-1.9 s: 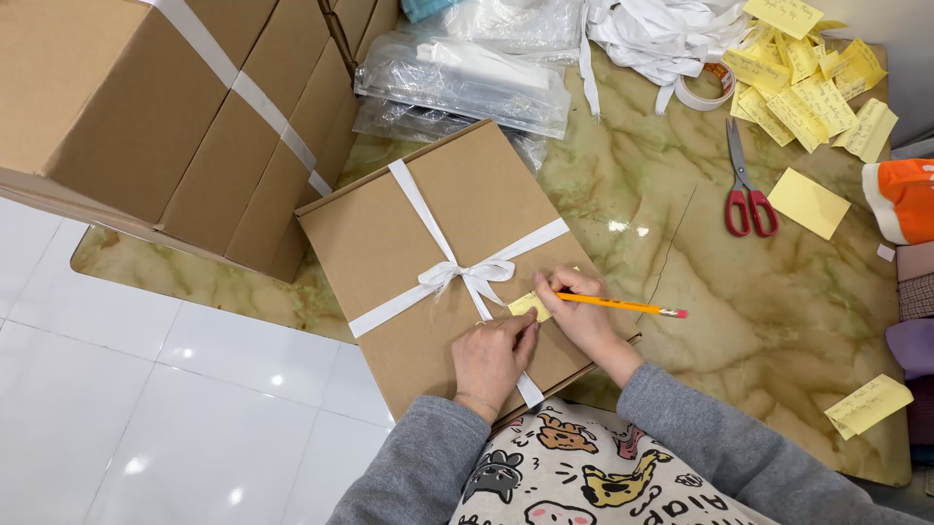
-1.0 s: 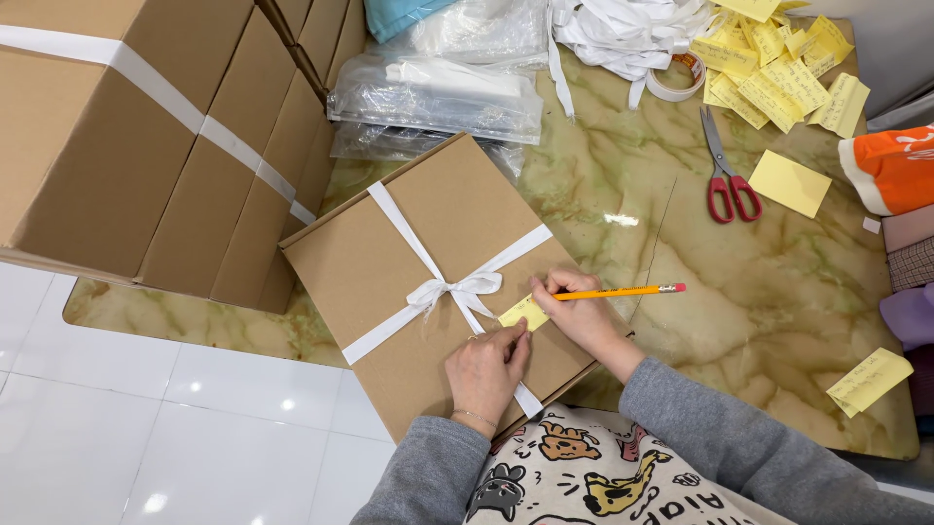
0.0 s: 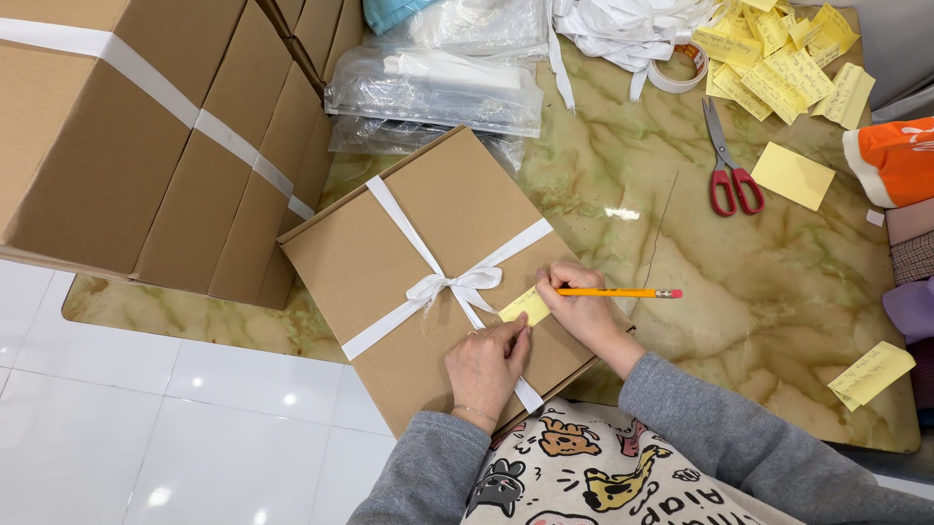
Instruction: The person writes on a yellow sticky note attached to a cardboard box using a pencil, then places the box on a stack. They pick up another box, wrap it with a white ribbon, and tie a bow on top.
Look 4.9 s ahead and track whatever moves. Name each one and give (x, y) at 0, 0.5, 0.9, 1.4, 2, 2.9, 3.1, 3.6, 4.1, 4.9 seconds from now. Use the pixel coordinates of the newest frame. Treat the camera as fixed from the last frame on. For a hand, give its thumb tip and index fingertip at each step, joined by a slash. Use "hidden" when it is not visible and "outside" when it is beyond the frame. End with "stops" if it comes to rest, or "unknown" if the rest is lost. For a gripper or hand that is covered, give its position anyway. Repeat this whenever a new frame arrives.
orange pencil with pink eraser: (616, 293) (619, 290) (636, 290) (625, 289) (626, 289) (626, 289) (643, 282) (618, 324) (604, 312) (605, 314)
folded yellow sticky note: (527, 306) (529, 305) (534, 302) (533, 301) (533, 301) (533, 301) (536, 298) (544, 296) stops
left hand: (525, 331)/(525, 322) (525, 330)/(526, 321) (525, 331)/(526, 322) (525, 331)/(526, 322) (525, 330)/(525, 321) (524, 330)/(525, 322) (525, 330)/(525, 322) (524, 330)/(506, 310) stops
right hand: (541, 272)/(561, 296) (541, 272)/(559, 294) (555, 264)/(569, 289) (547, 265)/(566, 291) (554, 264)/(572, 290) (551, 265)/(566, 290) (561, 263)/(571, 285) (524, 297)/(541, 310) (524, 301)/(546, 323) (529, 297)/(550, 323)

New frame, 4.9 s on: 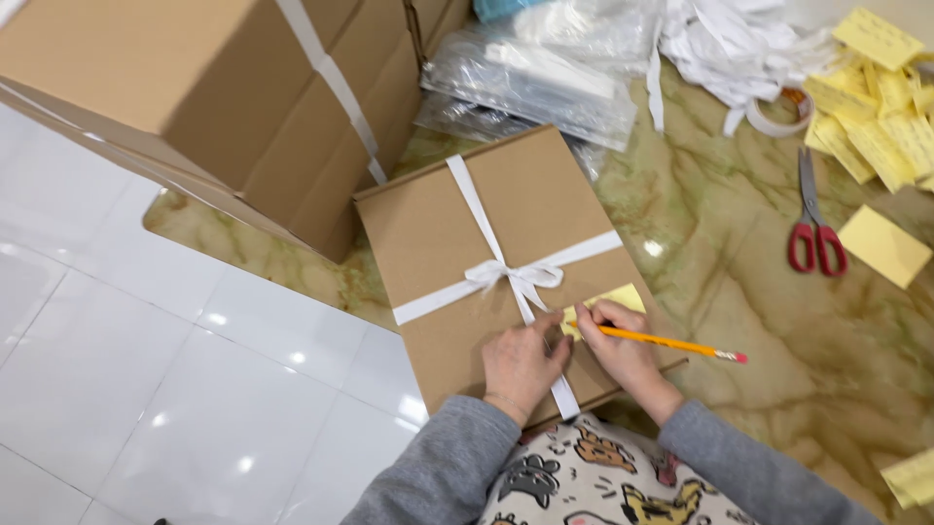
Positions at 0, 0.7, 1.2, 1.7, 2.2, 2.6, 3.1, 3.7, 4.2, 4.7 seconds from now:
orange pencil with pink eraser: (660, 340) (718, 312) (690, 335) (720, 322) (672, 335) stops
right hand: (582, 307)/(600, 337) (638, 263)/(648, 283) (619, 286)/(609, 298) (667, 265)/(651, 271) (584, 307)/(602, 331) (587, 308)/(603, 332) stops

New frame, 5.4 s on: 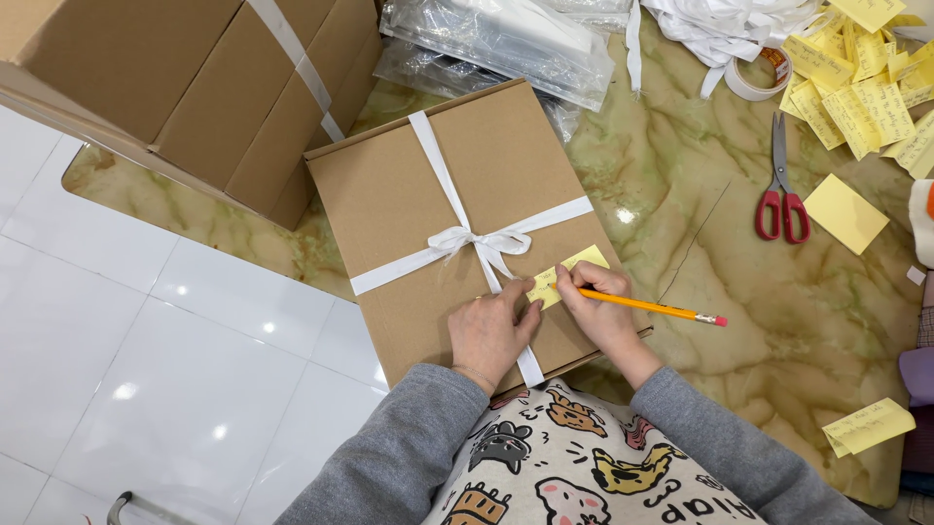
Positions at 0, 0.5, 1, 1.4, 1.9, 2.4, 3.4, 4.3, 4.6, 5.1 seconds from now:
orange pencil with pink eraser: (641, 303) (640, 307) (654, 306) (655, 296) (650, 298) (657, 295) (659, 297) stops
left hand: (536, 306)/(529, 288) (534, 306)/(528, 287) (535, 306)/(527, 288) (533, 306)/(525, 290) (532, 306)/(524, 290) (533, 306)/(525, 290) (535, 307)/(526, 292) (559, 301)/(554, 272) stops
right hand: (560, 269)/(580, 301) (564, 268)/(584, 301) (571, 263)/(583, 294) (575, 264)/(590, 293) (569, 266)/(584, 295) (578, 264)/(592, 293) stops

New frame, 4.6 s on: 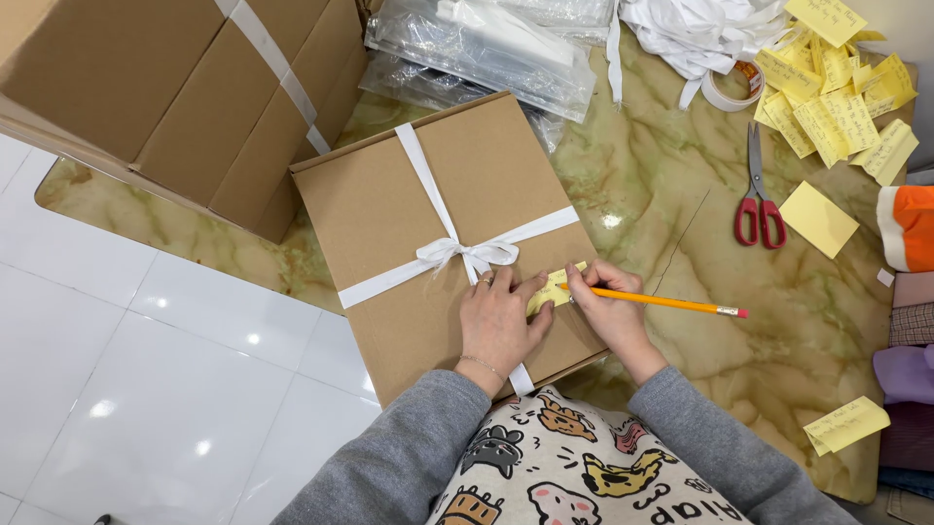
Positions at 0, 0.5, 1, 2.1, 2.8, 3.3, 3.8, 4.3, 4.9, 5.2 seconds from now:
orange pencil with pink eraser: (652, 299) (650, 299) (649, 299) (649, 305) (689, 276) (643, 250) hidden hidden (578, 236) (578, 236)
folded yellow sticky note: (558, 286) (557, 287) (557, 288) (556, 287) (558, 288) (561, 289) (523, 233) (489, 210) (459, 247) (455, 252)
left hand: (548, 306)/(544, 278) (549, 305)/(544, 279) (548, 306)/(543, 280) (547, 304)/(542, 279) (547, 309)/(532, 281) (552, 314)/(531, 297) (507, 265)/(474, 247) (449, 261)/(429, 254) (449, 259)/(428, 244) (361, 308)/(312, 288)
right hand: (572, 267)/(586, 297) (572, 270)/(585, 297) (572, 270)/(585, 298) (579, 266)/(592, 300) (604, 252)/(614, 281) (641, 276)/(656, 282) (556, 224)/(554, 212) (510, 194)/(514, 180) (475, 226)/(474, 201) (587, 233)/(592, 213)

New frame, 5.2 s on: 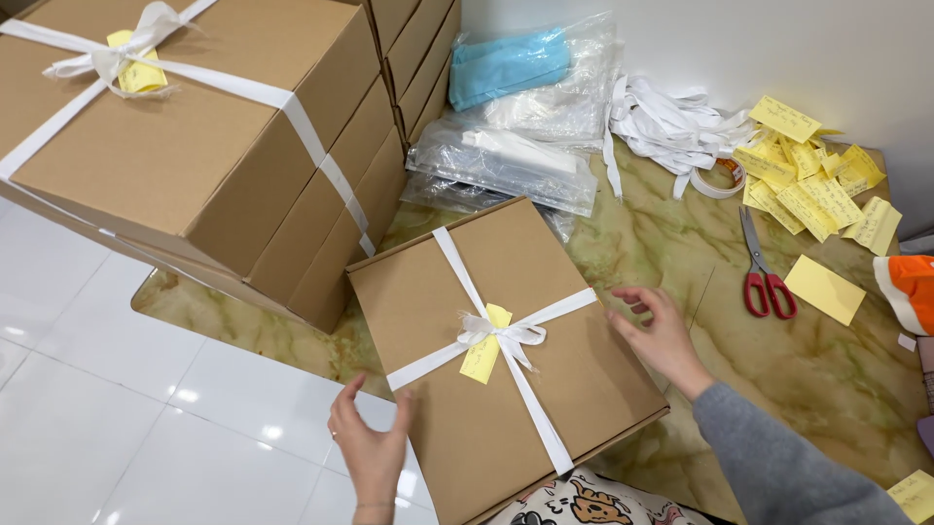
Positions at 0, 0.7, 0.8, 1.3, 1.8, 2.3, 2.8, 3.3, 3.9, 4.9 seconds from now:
cardboard box with white ribbon bow: (498, 335) (497, 333) (495, 332) (507, 335) (552, 276) (239, 79) outside outside (109, 13) (109, 13)
left hand: (412, 390)/(369, 373) (477, 343)/(407, 323) (470, 341)/(392, 319) (440, 449)/(451, 442) (479, 505)/(492, 475) outside/(39, 471) outside (85, 157)/(9, 175) (100, 152)/outside (376, 100)/(370, 76)
right hand: (610, 313)/(612, 295) (603, 351)/(616, 326) (599, 356)/(614, 330) (629, 366)/(624, 349) (782, 321)/(741, 292) (646, 136)/(584, 116) outside outside outside outside

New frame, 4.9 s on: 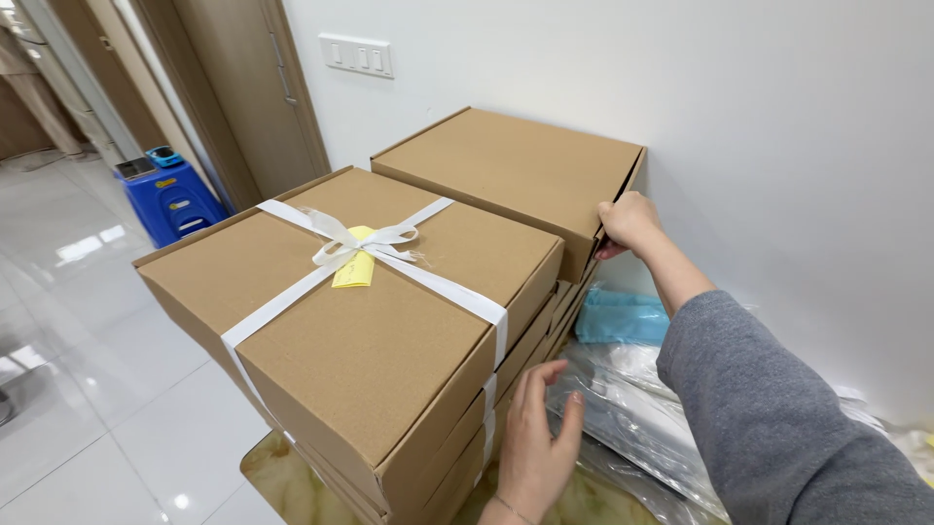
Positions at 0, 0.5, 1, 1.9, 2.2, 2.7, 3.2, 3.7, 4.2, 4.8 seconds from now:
plain cardboard box: (511, 171) (662, 197) outside outside outside outside outside outside outside outside
clear plastic bag of white items: (635, 416) (635, 416) (635, 416) (635, 416) (635, 416) (635, 416) (635, 416) (710, 416) outside outside
left hand: (574, 396)/(568, 367) (562, 366)/(567, 356) outside/(558, 485) outside outside outside outside/(625, 506) outside outside outside
right hand: (612, 215)/(599, 235) (830, 329)/(821, 364) outside outside outside outside outside (700, 436)/(698, 432) outside outside

